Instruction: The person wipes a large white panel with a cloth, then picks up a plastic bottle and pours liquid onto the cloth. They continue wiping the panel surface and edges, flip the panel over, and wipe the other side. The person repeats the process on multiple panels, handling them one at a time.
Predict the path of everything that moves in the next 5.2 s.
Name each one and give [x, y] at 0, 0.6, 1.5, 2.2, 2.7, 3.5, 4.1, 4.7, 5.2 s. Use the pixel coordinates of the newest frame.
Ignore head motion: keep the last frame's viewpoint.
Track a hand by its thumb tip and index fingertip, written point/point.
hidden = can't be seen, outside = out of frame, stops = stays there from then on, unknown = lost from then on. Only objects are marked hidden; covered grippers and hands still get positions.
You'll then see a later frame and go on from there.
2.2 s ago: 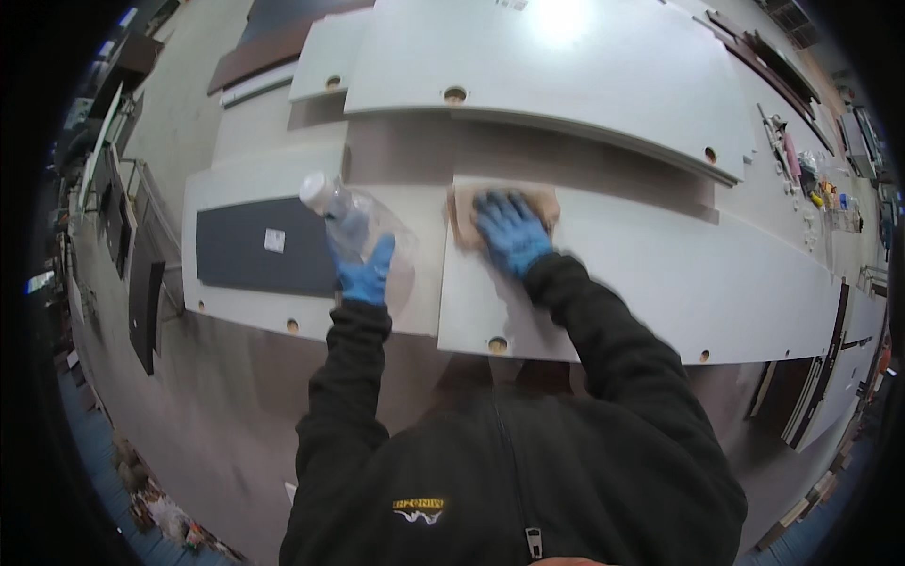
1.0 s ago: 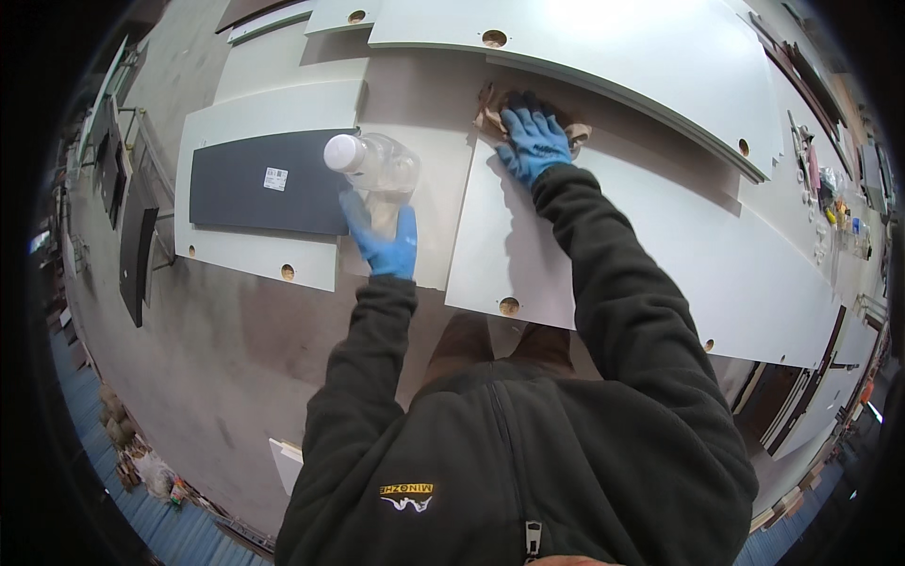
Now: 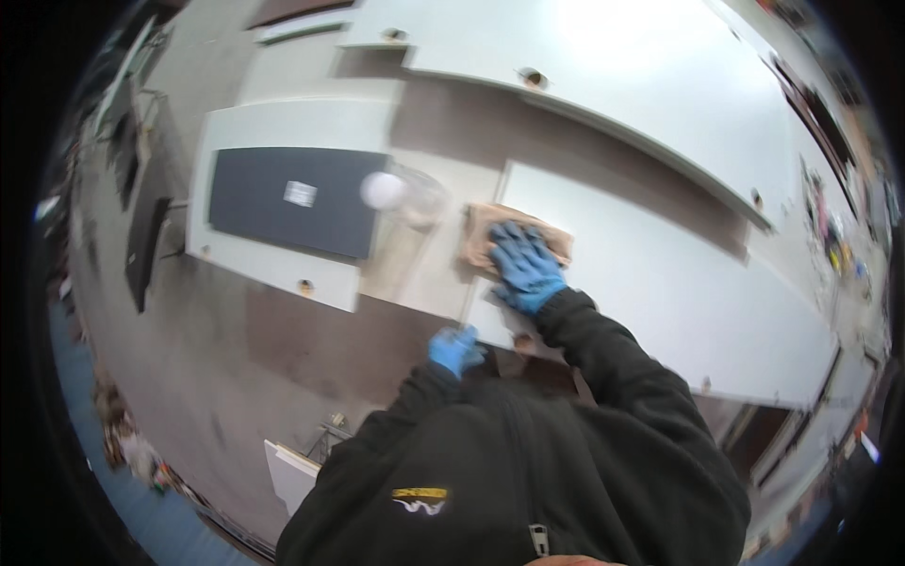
tan wiping cloth: [518, 239] [556, 269] [484, 287] [531, 301] [503, 307] [657, 213] [683, 325] [589, 304] [705, 340]
left hand: [472, 327]/[468, 336] [480, 318]/[477, 327] [469, 314]/[471, 321] [467, 379]/[477, 377] [471, 366]/[474, 365] [510, 322]/[524, 328] [504, 307]/[514, 317] [520, 341]/[511, 324] [476, 313]/[482, 315]
right hand: [495, 280]/[495, 236] [532, 315]/[544, 271] [470, 329]/[466, 294] [544, 339]/[522, 326] [520, 358]/[490, 333] [616, 234]/[637, 196] [622, 338]/[649, 309] [560, 341]/[585, 306] [667, 333]/[703, 326]

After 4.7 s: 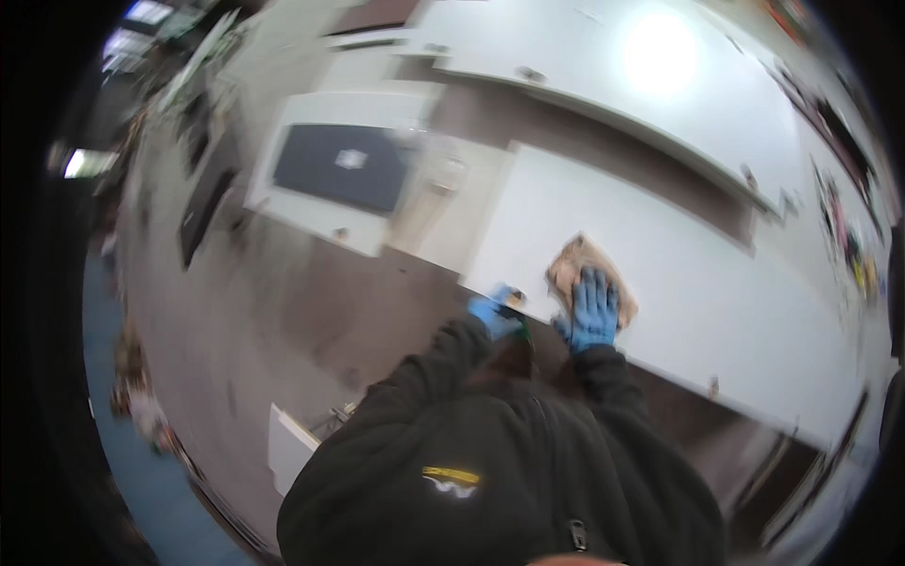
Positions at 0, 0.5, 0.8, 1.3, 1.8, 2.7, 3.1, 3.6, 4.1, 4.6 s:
tan wiping cloth: [590, 283] [714, 341] [557, 294] [760, 342] [644, 344] [690, 319] [689, 319] [595, 326] [620, 337] [623, 213]
left hand: [522, 315]/[517, 300] [486, 286]/[493, 291] [462, 289]/[470, 296] [455, 289]/[460, 297] [452, 286]/[457, 296] [461, 286]/[471, 293] [461, 286]/[475, 293] [464, 285]/[481, 291] [463, 289]/[482, 297] [475, 313]/[484, 312]
right hand: [560, 318]/[585, 283] [673, 332]/[712, 328] [527, 335]/[543, 296] [734, 320]/[764, 323] [613, 377]/[633, 343] [647, 353]/[681, 310] [645, 351]/[679, 308] [572, 371]/[586, 329] [595, 380]/[607, 342] [586, 245]/[606, 206]

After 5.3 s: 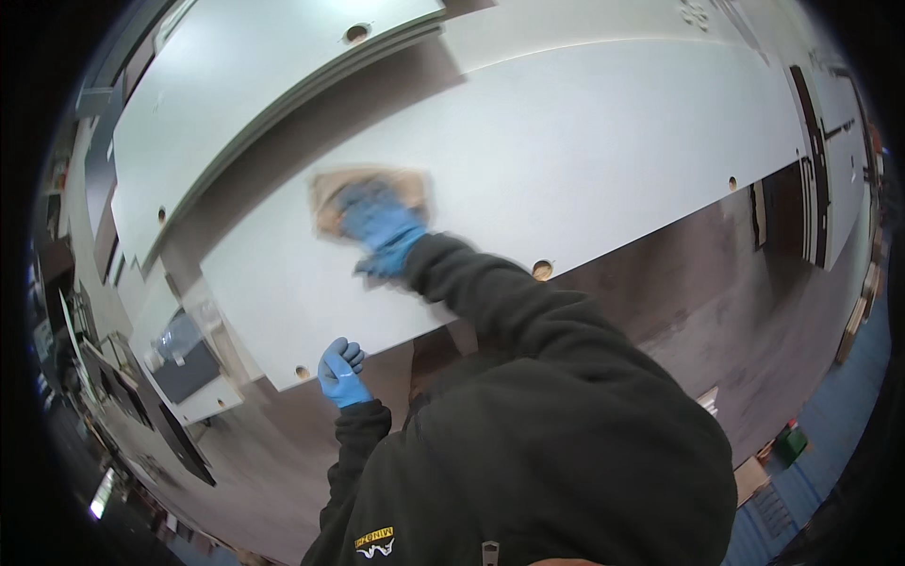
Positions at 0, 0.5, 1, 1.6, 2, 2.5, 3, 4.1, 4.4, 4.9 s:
tan wiping cloth: [371, 204] [698, 148] [666, 201] [749, 148] [621, 158] [725, 70] [568, 154] [738, 56] [771, 63] [766, 58]
left hand: [332, 351]/[344, 341] [359, 296]/[370, 287] [448, 241]/[432, 212] [451, 245]/[399, 214] [451, 250]/[401, 224] [467, 251]/[411, 220] [505, 183]/[461, 153] [612, 140]/[568, 109] [610, 143]/[566, 112] [606, 144]/[561, 116]
right hand: [364, 254]/[356, 194] [651, 133]/[684, 121] [626, 216]/[655, 189] [719, 149]/[739, 137] [614, 216]/[606, 162] [682, 54]/[706, 42] [567, 195]/[554, 163] [730, 60]/[730, 40] [755, 48]/[766, 45] [754, 54]/[758, 46]

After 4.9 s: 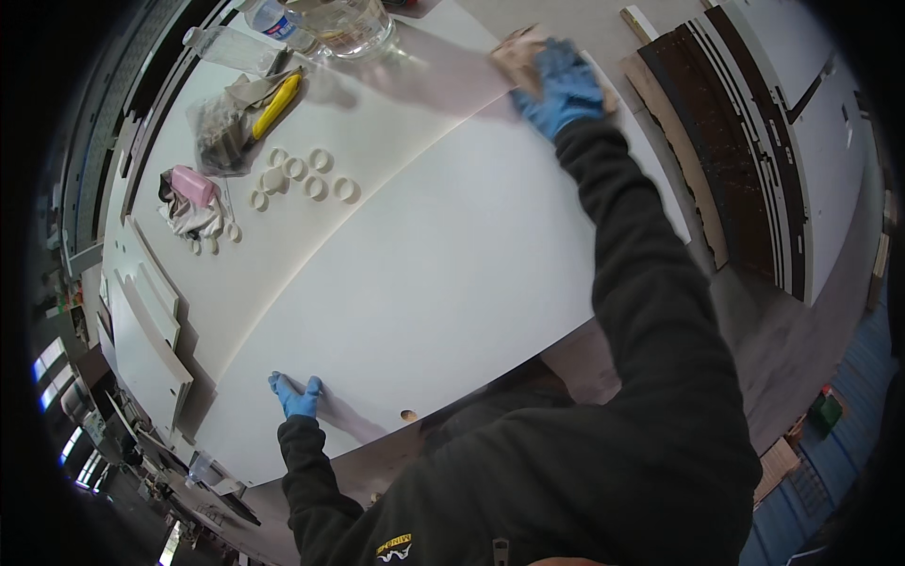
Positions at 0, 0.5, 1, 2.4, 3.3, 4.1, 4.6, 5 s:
tan wiping cloth: [552, 74] [515, 125] [515, 117] [574, 157] [665, 216] [669, 215] [669, 214] [633, 237]
right hand: [508, 95]/[525, 60] [483, 159]/[497, 115] [479, 151]/[496, 106] [533, 193]/[567, 138] [632, 235]/[670, 220] [633, 229]/[674, 220] [640, 226]/[676, 217] [615, 257]/[649, 232]

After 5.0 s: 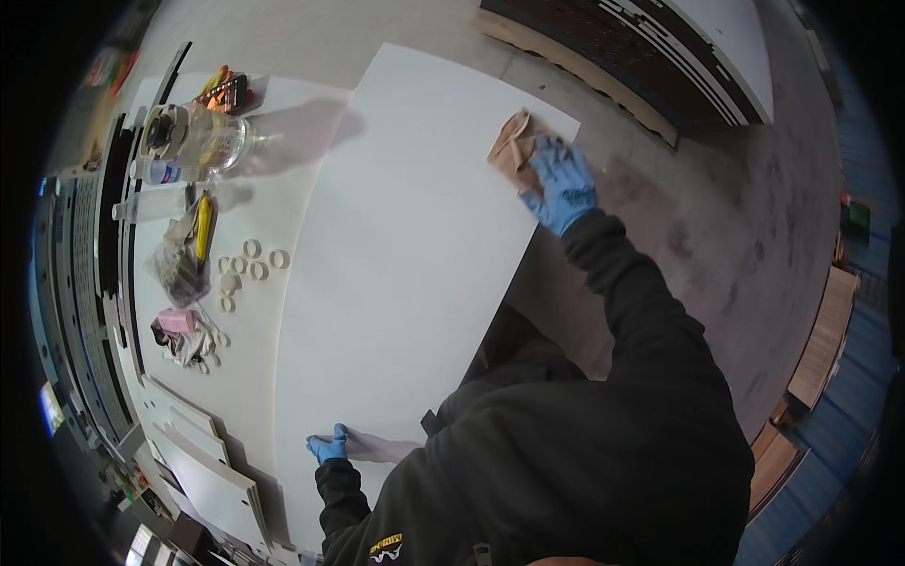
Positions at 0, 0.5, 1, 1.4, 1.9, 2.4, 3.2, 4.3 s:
tan wiping cloth: [532, 157] [407, 212] [516, 135] [462, 260] [470, 220] [470, 220] [483, 158] [460, 292]
right hand: [522, 184]/[538, 143] [394, 263]/[389, 206] [475, 177]/[504, 129] [449, 293]/[450, 240] [510, 175]/[521, 173] [508, 155]/[517, 161] [463, 209]/[463, 156] [458, 345]/[441, 298]

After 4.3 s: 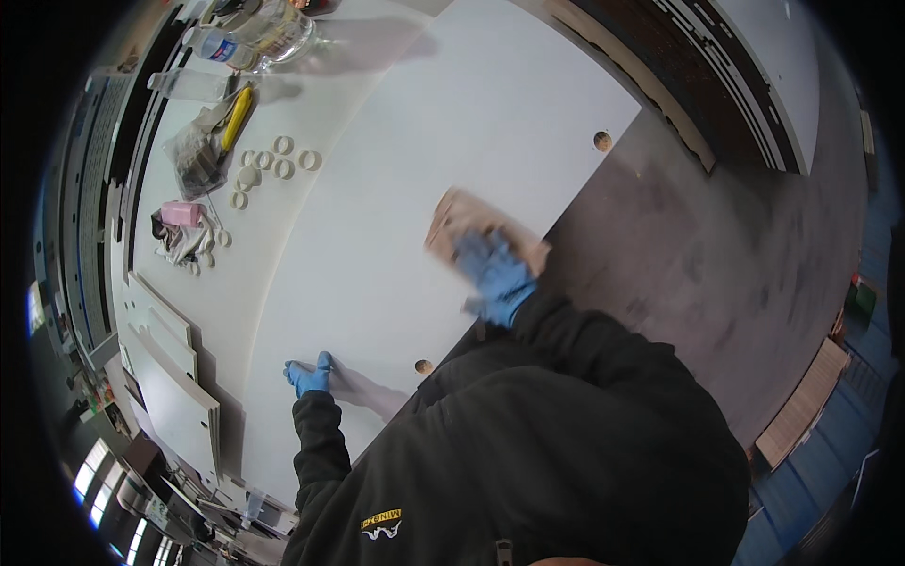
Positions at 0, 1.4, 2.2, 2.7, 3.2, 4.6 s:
tan wiping cloth: [485, 241] [488, 24] [461, 142] [461, 142] [446, 148] [465, 145]
right hand: [472, 292]/[467, 239] [440, 66]/[446, 19] [491, 32]/[500, 37] [484, 36]/[493, 35] [466, 134]/[472, 115] [454, 192]/[437, 151]

